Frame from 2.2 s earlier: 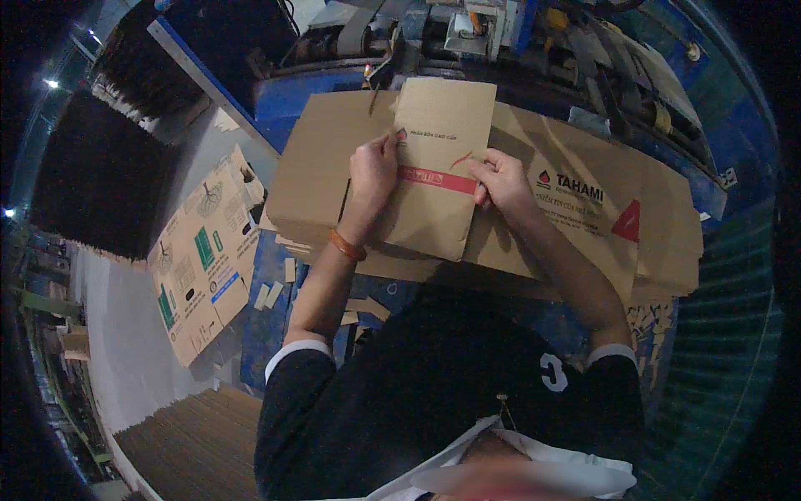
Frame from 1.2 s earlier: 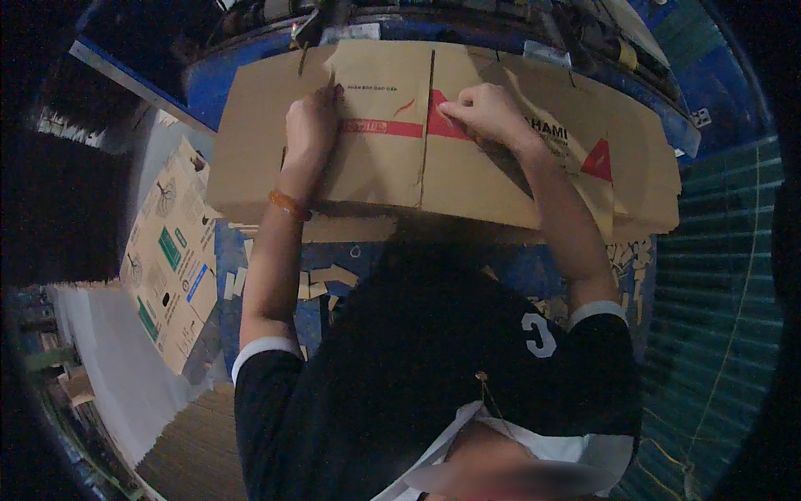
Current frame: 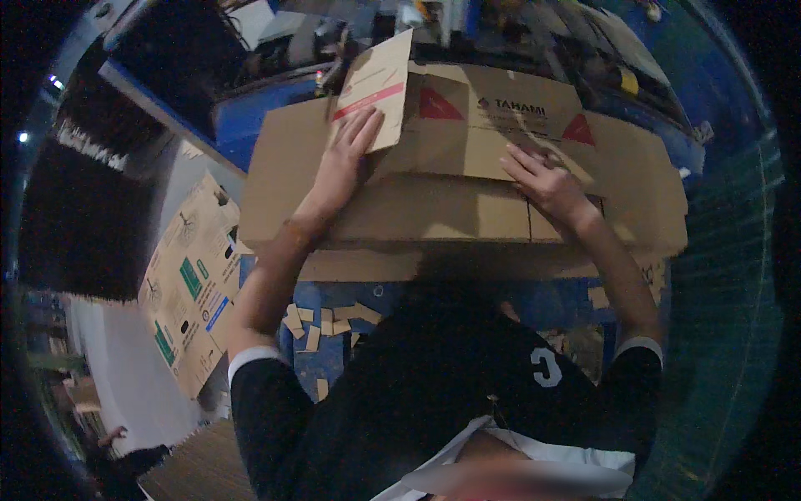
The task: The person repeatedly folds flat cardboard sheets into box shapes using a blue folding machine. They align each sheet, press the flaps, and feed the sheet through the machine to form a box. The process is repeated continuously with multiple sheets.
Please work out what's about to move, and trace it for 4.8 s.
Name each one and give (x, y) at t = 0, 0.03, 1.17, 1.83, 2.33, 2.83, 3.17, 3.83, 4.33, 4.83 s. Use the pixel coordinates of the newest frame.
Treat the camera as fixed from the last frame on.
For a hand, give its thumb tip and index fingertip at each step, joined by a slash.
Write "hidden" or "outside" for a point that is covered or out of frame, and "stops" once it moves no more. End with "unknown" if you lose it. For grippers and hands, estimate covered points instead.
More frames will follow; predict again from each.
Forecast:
brown TAHAMI cardboard sheet: (461, 204) (461, 204) (461, 204) (446, 174) (481, 190) (477, 131) (478, 65) hidden hidden hidden
brown TAHAMI cardboard sheet: hidden hidden hidden hidden hidden (462, 209) (462, 209) (497, 174) (481, 171) (478, 194)
left hand: (362, 155)/(375, 117) (362, 144)/(373, 108) (267, 176)/(224, 201) (307, 189)/(304, 184) (389, 252)/(411, 217) (356, 159)/(374, 124) (375, 76)/(365, 43) (248, 204)/(217, 219) (255, 198)/(254, 189) (376, 252)/(399, 223)
right hand: (525, 186)/(512, 164) (520, 175)/(507, 154) (500, 178)/(492, 158) (550, 222)/(544, 200) (526, 272)/(518, 253) (522, 196)/(513, 177) (487, 96)/(485, 87) (637, 221)/(656, 224) (693, 212)/(708, 209) (518, 280)/(512, 262)

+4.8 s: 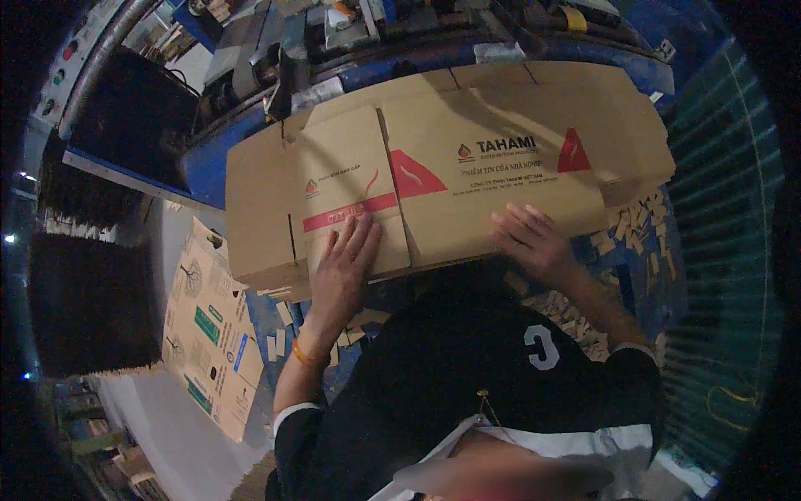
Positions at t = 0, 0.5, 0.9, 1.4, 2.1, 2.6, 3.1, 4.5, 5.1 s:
brown TAHAMI cardboard sheet: (447, 175) (443, 167) (408, 61) hidden hidden hidden hidden hidden hidden
brown TAHAMI cardboard sheet: hidden hidden (438, 154) (444, 156) (410, 144) (436, 181) (423, 124) (421, 115) hidden
left hand: (363, 259)/(377, 225) (346, 255)/(370, 219) (333, 114)/(326, 77) (237, 254)/(208, 278) (234, 239)/(231, 233) (349, 267)/(364, 236) (325, 203)/(337, 164) (326, 176)/(331, 137) (274, 161)/(219, 168)
right hand: (511, 249)/(500, 234) (512, 227)/(499, 217) (452, 98)/(442, 86) (603, 155)/(619, 148) (670, 144)/(669, 128) (504, 242)/(493, 221) (501, 182)/(484, 161) (528, 165)/(521, 126) (543, 120)/(544, 102)

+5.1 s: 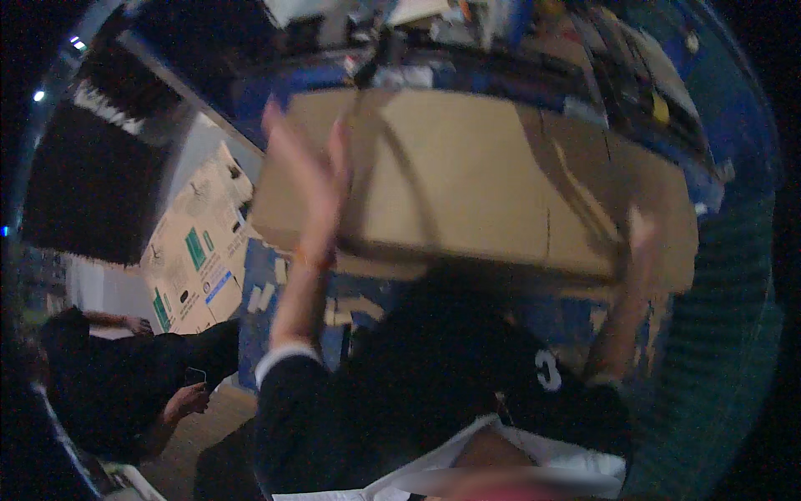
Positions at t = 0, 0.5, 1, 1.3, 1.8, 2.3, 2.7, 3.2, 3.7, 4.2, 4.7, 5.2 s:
brown TAHAMI cardboard sheet: (482, 182) (482, 182) (447, 186) (516, 216) (509, 194) (516, 89) hidden hidden hidden hidden hidden hidden
brown TAHAMI cardboard sheet: hidden hidden hidden hidden hidden (506, 181) (506, 181) (517, 182) (510, 165) (498, 214) (496, 173) (510, 60)
left hand: (343, 125)/(285, 108) (311, 179)/(259, 193) (289, 196)/(287, 190) (359, 247)/(367, 216) (375, 222)/(408, 197) (410, 88)/(401, 48) (246, 198)/(234, 203) (248, 208)/(234, 199) (232, 179)/(242, 163) (341, 231)/(340, 202) (380, 215)/(414, 187) (420, 105)/(405, 58)
right hand: (599, 191)/(605, 175) (613, 168)/(616, 156) (706, 251)/(707, 242) (546, 302)/(544, 285) (541, 270)/(535, 245) (518, 111)/(516, 103) (643, 207)/(651, 213) (654, 241)/(674, 252) (708, 241)/(715, 240) (530, 302)/(522, 278) (529, 253)/(524, 227) (506, 111)/(523, 90)

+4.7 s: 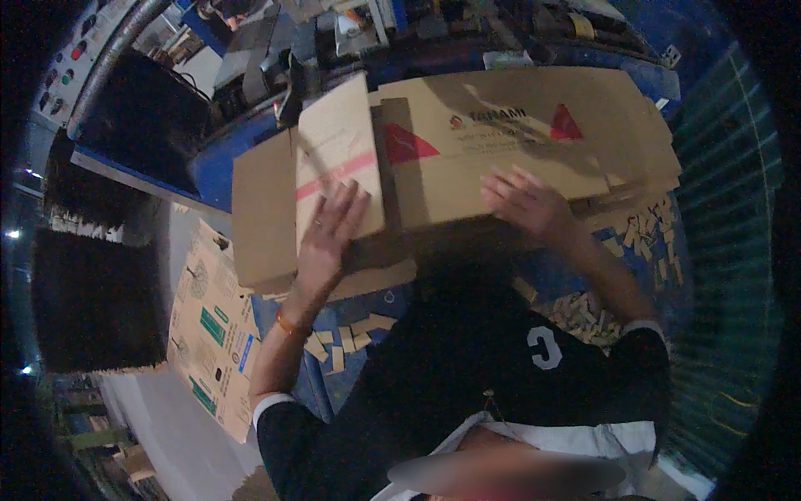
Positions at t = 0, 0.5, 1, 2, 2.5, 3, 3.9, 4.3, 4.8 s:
brown TAHAMI cardboard sheet: (441, 153) (418, 43) hidden hidden hidden hidden hidden hidden hidden
brown TAHAMI cardboard sheet: hidden (442, 153) (442, 153) (479, 141) (454, 129) (461, 192) (415, 64) (447, 23) hidden
brown TAHAMI cardboard sheet: hidden hidden hidden hidden hidden hidden (449, 156) (449, 156) (461, 136)
left hand: (348, 233)/(367, 197) (350, 120)/(318, 85) (249, 256)/(222, 259) (193, 260)/(173, 257) (214, 238)/(215, 224) (349, 273)/(358, 242) (340, 108)/(332, 72) (240, 239)/(206, 255) (214, 245)/(190, 251)
right hand: (502, 214)/(486, 192) (435, 92)/(443, 65) (607, 158)/(638, 156) (681, 138)/(695, 155) (683, 117)/(675, 109) (505, 270)/(489, 247) (434, 104)/(433, 84) (546, 118)/(569, 95) (641, 155)/(664, 156)

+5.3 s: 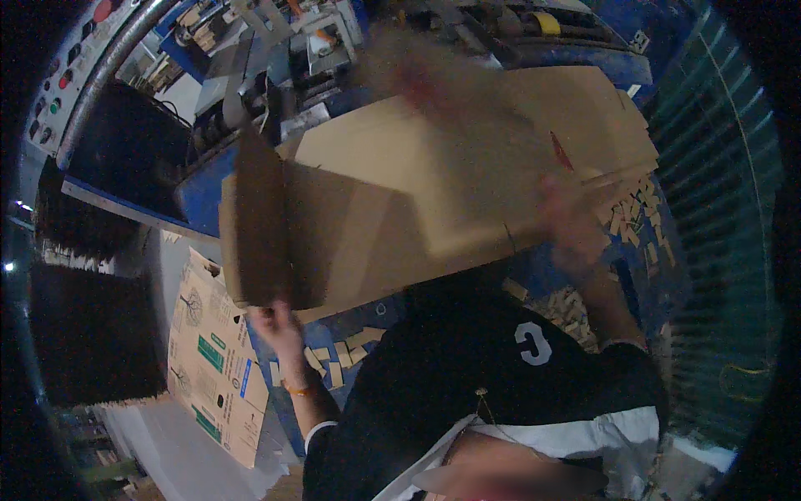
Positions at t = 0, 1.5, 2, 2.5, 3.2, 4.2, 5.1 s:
brown TAHAMI cardboard sheet: hidden (428, 164) (419, 167) (434, 138) (436, 188) (386, 64) hidden
brown TAHAMI cardboard sheet: hidden hidden hidden hidden hidden (425, 169) (440, 154)
left hand: (278, 292)/(262, 273) (234, 289)/(218, 298) (212, 276)/(193, 289) (179, 285)/(169, 278) (328, 279)/(331, 245) (309, 119)/(286, 88) (223, 274)/(198, 288)
right hand: (553, 210)/(553, 189) (618, 111)/(632, 112) (603, 88)/(608, 92) (675, 140)/(671, 150) (518, 252)/(497, 239) (431, 84)/(424, 71) (622, 122)/(632, 116)

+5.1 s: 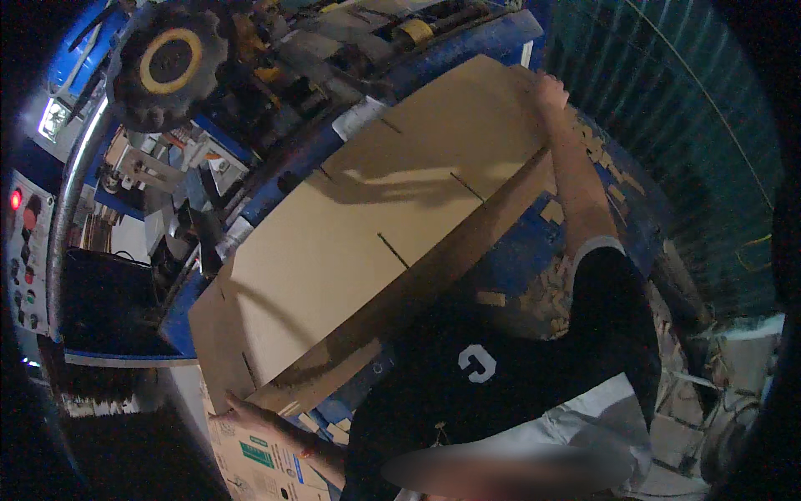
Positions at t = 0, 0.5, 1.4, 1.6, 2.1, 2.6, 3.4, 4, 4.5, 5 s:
brown TAHAMI cardboard sheet: (357, 219) (369, 214) (349, 268) (352, 268) (297, 199) (285, 115) hidden hidden hidden hidden
brown TAHAMI cardboard sheet: hidden hidden hidden hidden (362, 241) (362, 241) (334, 218) (360, 260) (362, 261) (364, 249)
left hand: (226, 392)/(212, 409) (222, 406)/(207, 426) (313, 368)/(303, 340) (323, 360)/(325, 332) (249, 275)/(240, 247) (230, 369)/(214, 361) (207, 378)/(209, 368) (318, 369)/(318, 337) (312, 360)/(288, 331) (271, 302)/(243, 291)
right hand: (529, 88)/(536, 77) (568, 78)/(583, 88) (445, 298)/(419, 295) (446, 294)/(422, 291) (368, 200)/(345, 196) (419, 138)/(424, 117) (533, 84)/(548, 72) (459, 289)/(434, 283) (470, 205)/(464, 183) (448, 128)/(456, 126)

